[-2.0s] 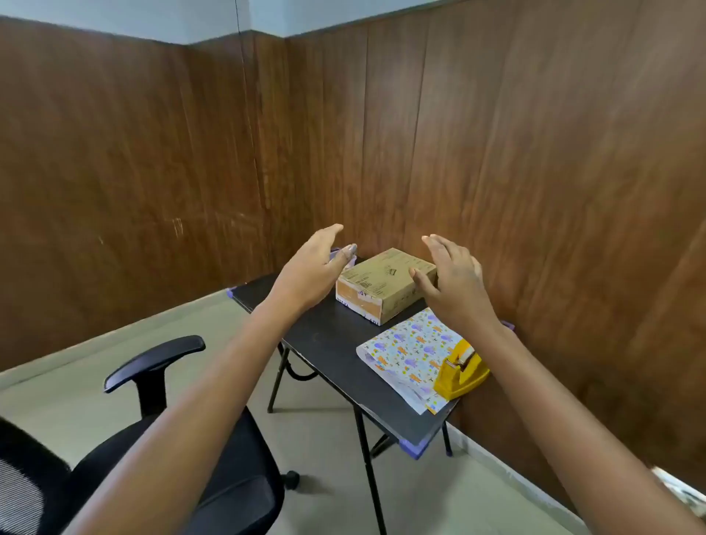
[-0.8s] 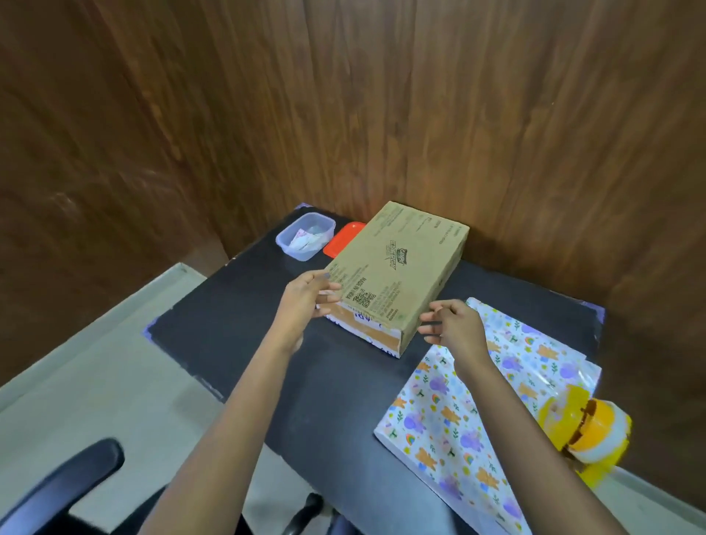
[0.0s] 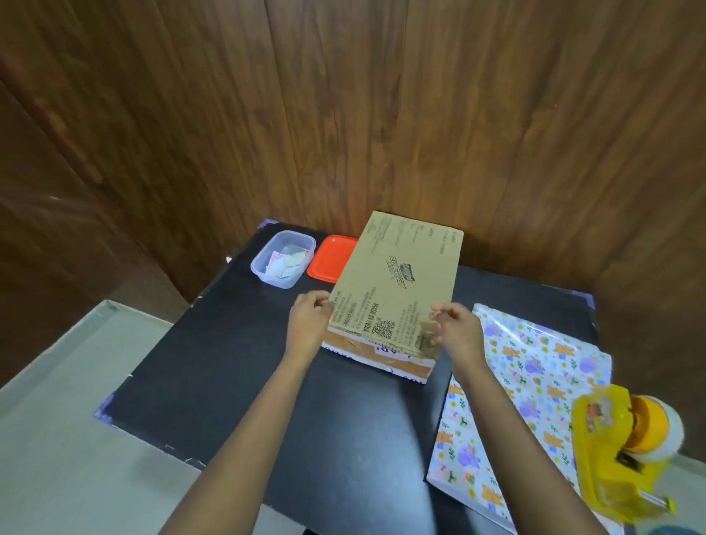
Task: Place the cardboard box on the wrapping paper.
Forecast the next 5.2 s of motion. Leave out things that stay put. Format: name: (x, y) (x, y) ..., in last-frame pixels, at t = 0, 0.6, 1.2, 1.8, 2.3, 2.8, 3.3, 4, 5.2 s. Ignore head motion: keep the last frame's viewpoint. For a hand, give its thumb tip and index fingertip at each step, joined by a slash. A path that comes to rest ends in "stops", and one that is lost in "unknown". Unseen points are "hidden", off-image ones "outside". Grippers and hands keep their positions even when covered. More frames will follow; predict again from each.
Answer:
brown cardboard box: (394, 291) (397, 292) (394, 314) (286, 389) (194, 391) (190, 357) (191, 351) (257, 366) (257, 366)
patterned wrapping paper sheet: (524, 403) (524, 403) (524, 403) (524, 403) (524, 403) (524, 403) (524, 403) (524, 403) (438, 380)
yellow tape dispenser: (621, 447) (621, 447) (621, 447) (621, 447) (621, 447) (621, 447) (621, 447) (621, 447) (594, 501)
left hand: (328, 301)/(331, 296) (348, 291)/(343, 276) (354, 313)/(361, 299) (247, 358)/(258, 362) (159, 373)/(167, 385) (164, 340)/(163, 344) (172, 325)/(171, 327) (343, 347)/(347, 333) (379, 366)/(387, 347)
right hand: (439, 314)/(428, 308) (417, 306)/(436, 295) (419, 331)/(424, 312) (319, 394)/(313, 393) (232, 383)/(258, 364) (221, 352)/(259, 334) (233, 344)/(255, 326) (407, 389)/(391, 378) (592, 496)/(650, 524)

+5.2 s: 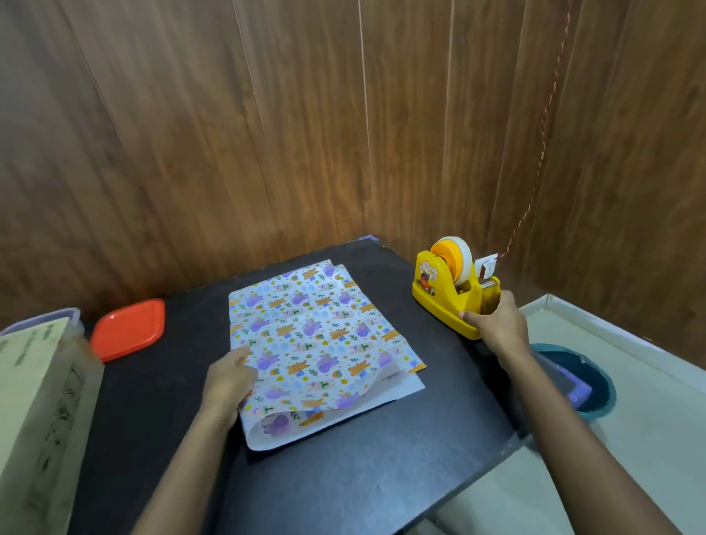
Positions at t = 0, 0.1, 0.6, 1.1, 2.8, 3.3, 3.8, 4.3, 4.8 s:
patterned wrapping paper sheet: (314, 347) (317, 348) (301, 351) (242, 351) hidden hidden outside (42, 425) (147, 344)
yellow tape dispenser: (455, 289) (455, 289) (440, 296) stops
left hand: (246, 370)/(244, 352) (271, 352)/(241, 337) (350, 324)/(339, 350) (94, 281)/(117, 283) unknown
right hand: (457, 311)/(489, 299) (451, 318)/(493, 302) (407, 337)/(408, 334) (367, 358)/(400, 315) unknown

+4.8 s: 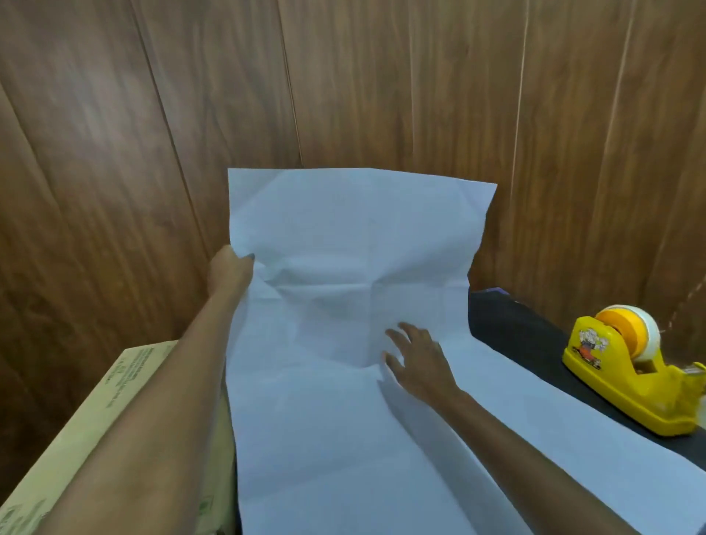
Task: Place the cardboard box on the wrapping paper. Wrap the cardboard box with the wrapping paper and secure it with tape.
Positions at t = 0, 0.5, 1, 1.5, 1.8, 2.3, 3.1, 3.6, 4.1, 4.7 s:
brown cardboard box: (110, 419) (110, 419) (110, 419) (112, 445) (280, 399) (400, 410) (454, 431) (446, 432) (434, 422) (428, 416)
patterned wrapping paper sheet: (370, 370) (412, 416) outside stops
left hand: (250, 255)/(243, 257) (284, 312)/(271, 286) (203, 368)/(201, 352) (57, 423)/(42, 451) (234, 366)/(219, 376) (330, 364)/(309, 341) (333, 416)/(338, 399) (332, 430)/(346, 419) (326, 417)/(339, 409) (319, 410)/(333, 402)
right hand: (385, 352)/(387, 333) (384, 394)/(395, 376) (328, 387)/(323, 392) (220, 403)/(204, 410) (373, 369)/(369, 377) (478, 377)/(503, 392) (589, 367)/(600, 376) (569, 391)/(545, 392) (551, 390)/(530, 390) (548, 386)/(527, 387)

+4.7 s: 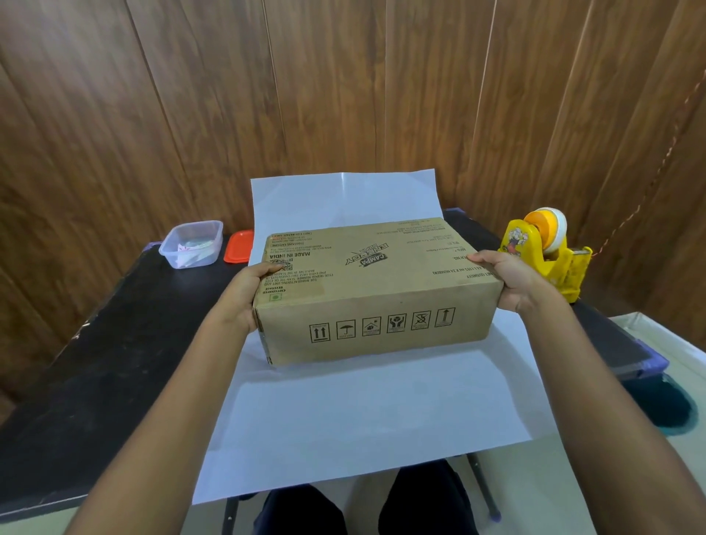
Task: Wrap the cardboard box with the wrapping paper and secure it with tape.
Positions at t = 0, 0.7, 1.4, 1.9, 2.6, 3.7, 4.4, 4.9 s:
brown cardboard box: (375, 287) (377, 289) (383, 285) (379, 284) (372, 287) (378, 307) stops
patterned wrapping paper sheet: (370, 381) (370, 381) (370, 381) (370, 381) (370, 381) (322, 200) (312, 170) (302, 158)
left hand: (283, 271)/(295, 267) (283, 274)/(294, 271) (285, 277)/(290, 277) (279, 274)/(287, 274) (276, 275)/(283, 277) (275, 202)/(251, 204) (261, 163)/(263, 163) (193, 182)/(201, 169)
right hand: (468, 258)/(452, 260) (474, 262)/(458, 263) (479, 261)/(462, 260) (478, 258)/(459, 258) (476, 262)/(459, 261) (355, 197)/(347, 196) (354, 171)/(355, 140) (375, 145)/(379, 149)

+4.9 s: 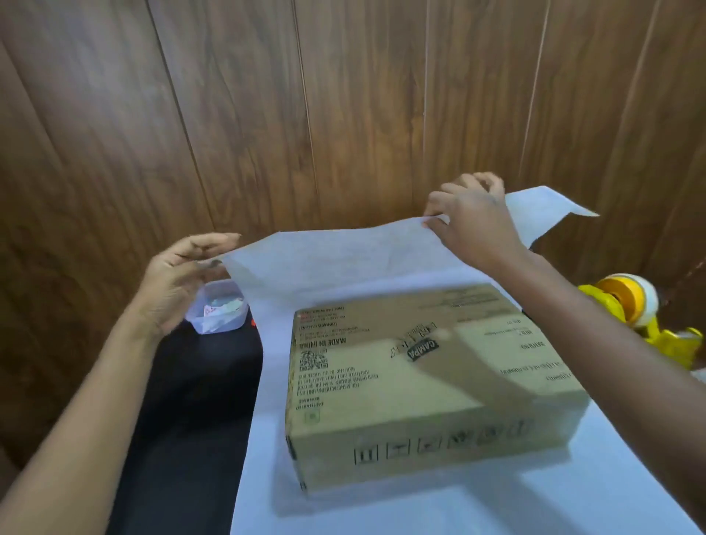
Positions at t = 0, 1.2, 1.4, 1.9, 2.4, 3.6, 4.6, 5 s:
brown cardboard box: (428, 381) (422, 393) (412, 386) (391, 373) (394, 370) (392, 360) (386, 365) (386, 364)
patterned wrapping paper sheet: (370, 270) (408, 353) (389, 347) (379, 335) (385, 343) (384, 332) (379, 336) (374, 330)
left hand: (224, 259)/(234, 245) (431, 438)/(447, 370) (414, 428)/(429, 362) (385, 406)/(399, 348) (394, 409)/(397, 344) (395, 432)/(380, 363) (346, 396)/(348, 341) (356, 422)/(337, 376)
right hand: (429, 214)/(433, 218) (529, 417)/(508, 356) (512, 410)/(495, 353) (468, 384)/(450, 340) outside/(408, 471) outside/(429, 531) (428, 421)/(428, 431) (438, 427)/(436, 433)

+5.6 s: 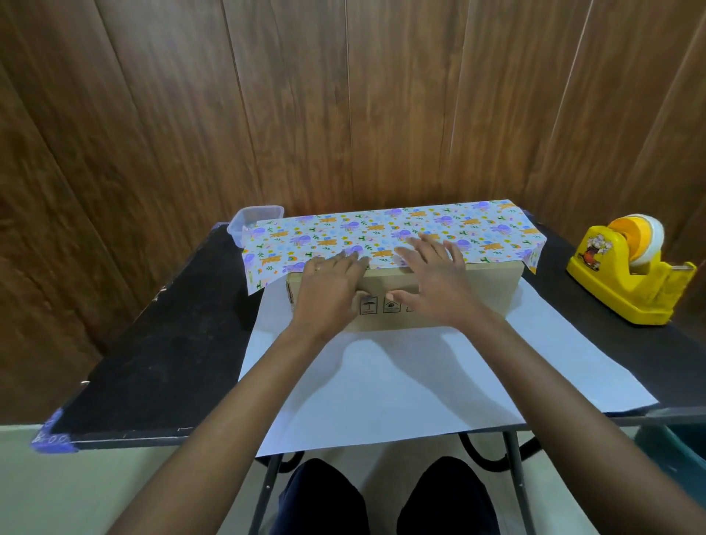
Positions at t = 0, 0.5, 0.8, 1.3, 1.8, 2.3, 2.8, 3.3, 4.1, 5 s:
brown cardboard box: (392, 290) (386, 292) (397, 292) (410, 291) stops
yellow tape dispenser: (627, 271) (627, 271) (627, 271) (627, 271) (627, 271) (621, 262) (610, 266) (598, 266) stops
left hand: (366, 289)/(364, 253) (342, 287)/(318, 273) (365, 284)/(347, 249) (402, 289)/(410, 248) (412, 286)/(414, 255) (408, 288)/(408, 263) (409, 288)/(411, 252) stops
right hand: (388, 290)/(395, 249) (401, 284)/(395, 252) (412, 283)/(399, 249) (433, 276)/(426, 255) (484, 243)/(474, 235) (630, 271)/(675, 255) (608, 287)/(646, 293) (637, 243)/(640, 257) (620, 257)/(641, 257) (631, 276)/(625, 280)

